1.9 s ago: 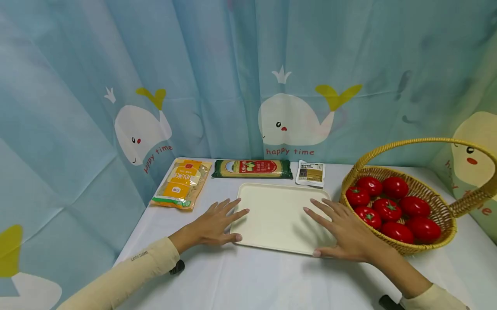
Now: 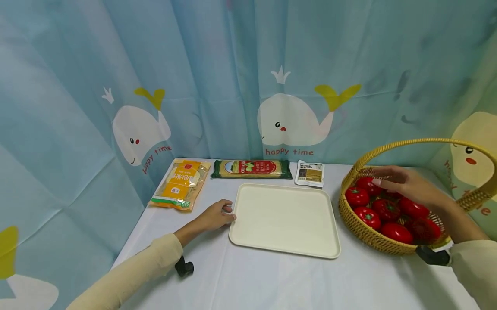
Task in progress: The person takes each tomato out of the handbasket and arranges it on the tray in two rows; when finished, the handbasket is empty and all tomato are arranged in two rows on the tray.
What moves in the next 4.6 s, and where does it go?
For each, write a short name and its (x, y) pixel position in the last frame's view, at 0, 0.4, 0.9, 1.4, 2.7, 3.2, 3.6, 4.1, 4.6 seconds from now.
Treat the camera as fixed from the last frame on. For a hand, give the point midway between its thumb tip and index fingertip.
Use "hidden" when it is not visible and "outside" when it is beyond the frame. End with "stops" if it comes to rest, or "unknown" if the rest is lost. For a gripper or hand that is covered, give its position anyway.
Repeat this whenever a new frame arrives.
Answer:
right hand: (385, 177) (380, 181) (375, 188) (373, 186) (368, 187) (363, 192) stops

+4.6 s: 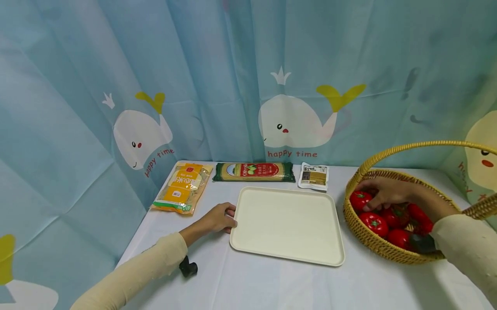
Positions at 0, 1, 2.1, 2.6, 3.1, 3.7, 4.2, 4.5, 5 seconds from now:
red tomato: (361, 201) (364, 197) (373, 191) (378, 194) (375, 202) (352, 215) (334, 211) (325, 209) (309, 209)
right hand: (368, 200) (370, 194) (379, 188) (384, 192) (380, 202) (356, 214) (339, 210) (330, 208) (313, 208)

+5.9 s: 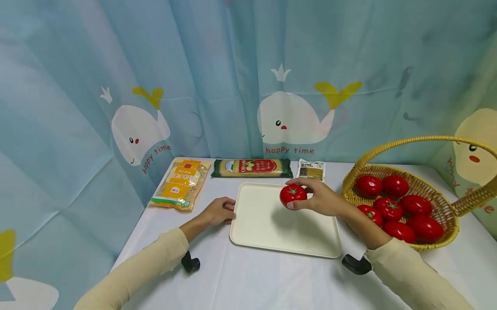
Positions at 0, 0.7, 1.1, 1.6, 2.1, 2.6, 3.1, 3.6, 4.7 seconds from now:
red tomato: (294, 196) (279, 190) (274, 186) (267, 186) (263, 185) (258, 185) (251, 186) stops
right hand: (297, 195) (287, 188) (281, 185) (274, 183) (269, 182) (263, 183) (258, 183) stops

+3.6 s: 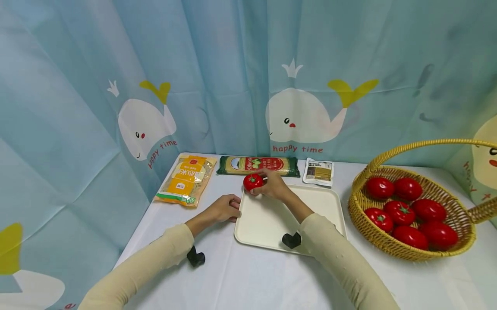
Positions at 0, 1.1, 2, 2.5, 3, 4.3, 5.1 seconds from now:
right hand: (263, 182) (264, 182) (270, 181) (287, 186) (312, 194) (407, 182) (413, 173)

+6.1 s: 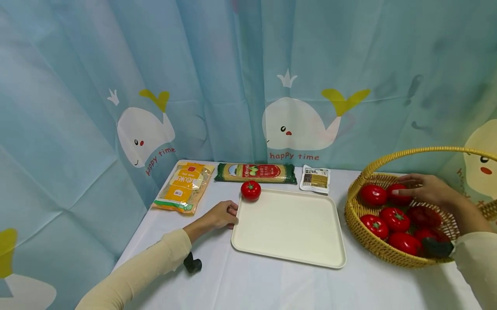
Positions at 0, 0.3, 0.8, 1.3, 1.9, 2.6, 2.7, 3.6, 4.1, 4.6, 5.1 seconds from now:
red tomato: (400, 195) (400, 195) (400, 195) (400, 197) (399, 198) (396, 192) (395, 191) (395, 187) (393, 191) (393, 200) (383, 210)
right hand: (407, 187) (408, 188) (405, 191) (407, 193) (404, 193) (399, 188) (399, 186) (401, 181) (398, 185) (399, 195) (387, 206)

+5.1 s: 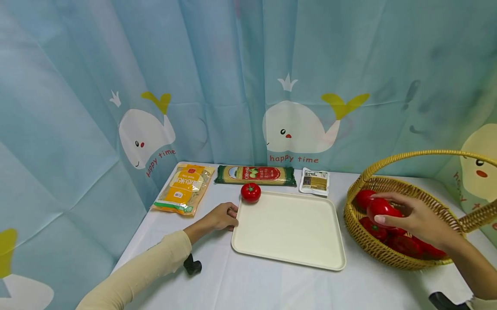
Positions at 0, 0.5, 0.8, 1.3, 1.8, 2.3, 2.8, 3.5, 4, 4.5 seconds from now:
red tomato: (383, 212) (370, 214) (359, 214) (336, 213) (321, 212) (310, 209) (299, 207) (288, 204) (283, 200) (279, 197)
right hand: (386, 208) (371, 208) (359, 212) (337, 212) (323, 210) (314, 206) (303, 205) (293, 201) (289, 197) (285, 195)

